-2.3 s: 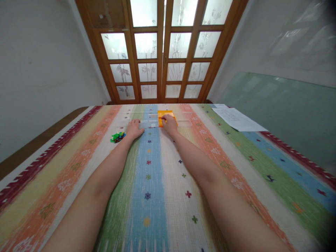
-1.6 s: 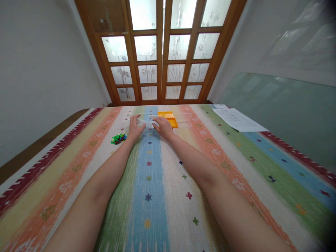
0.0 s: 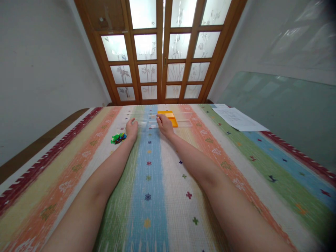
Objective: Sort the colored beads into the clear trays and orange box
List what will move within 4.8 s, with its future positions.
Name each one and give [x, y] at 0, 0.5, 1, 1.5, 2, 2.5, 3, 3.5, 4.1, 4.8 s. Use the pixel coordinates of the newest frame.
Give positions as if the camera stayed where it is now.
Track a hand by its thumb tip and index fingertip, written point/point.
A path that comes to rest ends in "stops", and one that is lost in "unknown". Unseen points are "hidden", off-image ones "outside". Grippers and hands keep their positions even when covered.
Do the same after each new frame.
clear hinged plastic tray: hidden hidden hidden hidden hidden hidden [119, 125] [124, 122] [136, 123] [145, 124]
left hand: [138, 123]/[137, 118] [140, 127]/[140, 124] [140, 128]/[141, 127] [142, 128]/[143, 126] [142, 128]/[143, 127] [136, 124]/[136, 123] [124, 128]/[120, 123] [124, 129]/[122, 122] [133, 124]/[129, 115] [145, 130]/[141, 118]
right hand: [158, 118]/[156, 116] [157, 120]/[155, 119] [163, 118]/[161, 121] [163, 118]/[161, 122] [162, 118]/[161, 122] [163, 119]/[162, 121] [163, 121]/[160, 122] [158, 123]/[156, 123] [147, 127]/[145, 124] [152, 122]/[149, 119]

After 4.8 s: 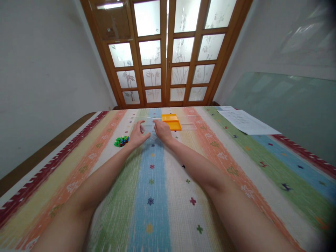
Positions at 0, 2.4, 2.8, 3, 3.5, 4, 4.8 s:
clear hinged plastic tray: [148, 127] [134, 123] stops
pile of colored beads: [122, 141] [122, 141] [122, 141] [122, 141] [132, 141] [163, 143] [160, 144]
left hand: [148, 134]/[145, 121] [132, 133]/[127, 130] [130, 126]/[128, 126] [122, 130]/[123, 132] [138, 141]/[139, 137] [167, 144]/[170, 141] [136, 139]/[135, 136]
right hand: [155, 125]/[153, 122] [160, 123]/[158, 125] [160, 123]/[159, 126] [159, 123]/[158, 127] [156, 125]/[157, 130] [172, 137]/[170, 141] [170, 139]/[169, 141]

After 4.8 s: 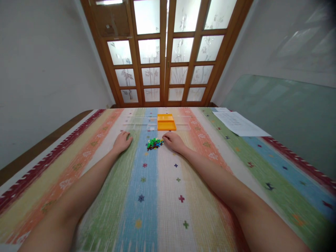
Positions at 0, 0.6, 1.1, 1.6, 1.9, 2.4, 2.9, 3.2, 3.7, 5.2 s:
left hand: [132, 138]/[131, 135] [162, 148]/[166, 140] [156, 147]/[157, 138] [152, 149]/[153, 138] [150, 149]/[151, 138] [155, 152]/[157, 141] [152, 153]/[157, 144] [154, 157]/[158, 145] [151, 148]/[150, 137] [158, 148]/[160, 138]
right hand: [164, 138]/[163, 141] [167, 136]/[164, 138] [165, 138]/[163, 138] [157, 151]/[154, 141] [158, 148]/[158, 138] [158, 150]/[155, 139] [160, 145]/[156, 140] [160, 147]/[155, 140] [158, 150]/[157, 139] [163, 145]/[161, 137]

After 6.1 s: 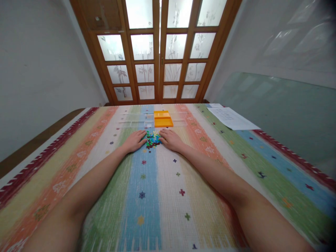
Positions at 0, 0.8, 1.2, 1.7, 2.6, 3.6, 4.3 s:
pile of colored beads: [153, 140] [151, 140] [154, 140] [158, 138] stops
left hand: [148, 140]/[148, 133] [148, 140]/[150, 133] [155, 147]/[154, 135] [155, 147]/[157, 137] [158, 150]/[158, 139] [156, 142]/[157, 134] [159, 142]/[160, 134]
right hand: [159, 139]/[158, 134] [158, 145]/[153, 143] [160, 140]/[158, 140] [172, 132]/[170, 133] [165, 135]/[164, 133] [164, 136]/[160, 134] [162, 136]/[159, 132]

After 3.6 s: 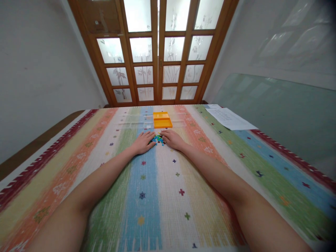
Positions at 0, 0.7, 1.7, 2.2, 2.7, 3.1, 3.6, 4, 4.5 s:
pile of colored beads: [158, 139] [160, 139] [151, 139] stops
green bead: hidden hidden hidden hidden hidden [138, 133] [134, 127] [126, 125] [123, 127]
left hand: [155, 143]/[156, 135] [158, 143]/[159, 135] [135, 137]/[142, 136] [138, 137]/[142, 137] [139, 138]/[142, 137] [139, 136]/[140, 135] [133, 129]/[134, 129] [127, 126]/[128, 125] [123, 127]/[122, 121]
right hand: [163, 137]/[159, 135] [161, 137]/[158, 133] [163, 136]/[160, 135] [163, 137]/[160, 135] [162, 137]/[160, 136] [162, 136]/[160, 136] [158, 145]/[154, 145] stops

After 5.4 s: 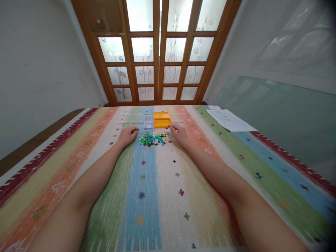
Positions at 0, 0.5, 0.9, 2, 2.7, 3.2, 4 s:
blue bead: [169, 127] [180, 123] stops
yellow bead: hidden hidden hidden [164, 136] [154, 121] [148, 126] [148, 126]
right hand: [171, 127]/[168, 127] [183, 122]/[181, 121] [183, 122]/[180, 122] [167, 139]/[164, 139] [155, 122]/[154, 122] [146, 132]/[144, 132] [142, 138]/[140, 140]

